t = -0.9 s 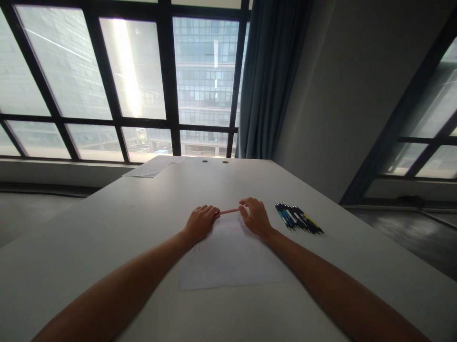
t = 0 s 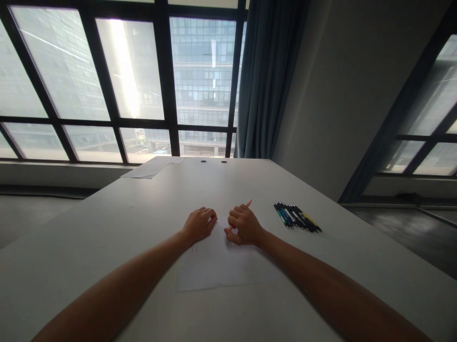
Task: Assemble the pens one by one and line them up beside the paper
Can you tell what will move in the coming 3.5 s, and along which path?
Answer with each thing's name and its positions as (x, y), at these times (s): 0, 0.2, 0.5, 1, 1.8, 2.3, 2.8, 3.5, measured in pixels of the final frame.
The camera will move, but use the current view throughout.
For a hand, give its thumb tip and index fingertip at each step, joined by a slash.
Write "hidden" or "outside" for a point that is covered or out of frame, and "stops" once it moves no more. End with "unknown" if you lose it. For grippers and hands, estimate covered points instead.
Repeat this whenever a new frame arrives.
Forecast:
pink pen: (239, 218) (239, 218) (239, 217) (240, 215) (245, 212) (245, 211) (232, 206) (231, 208)
left hand: (215, 218)/(215, 220) (215, 218)/(215, 219) (215, 218)/(215, 219) (215, 218)/(216, 220) (215, 219)/(215, 220) (215, 219)/(215, 220) (225, 225)/(228, 212) (225, 231)/(233, 221)
right hand: (224, 230)/(233, 230) (223, 233)/(233, 231) (224, 230)/(233, 230) (225, 226)/(234, 227) (230, 217)/(233, 220) (232, 218)/(234, 220) (234, 207)/(232, 197) (234, 212)/(229, 200)

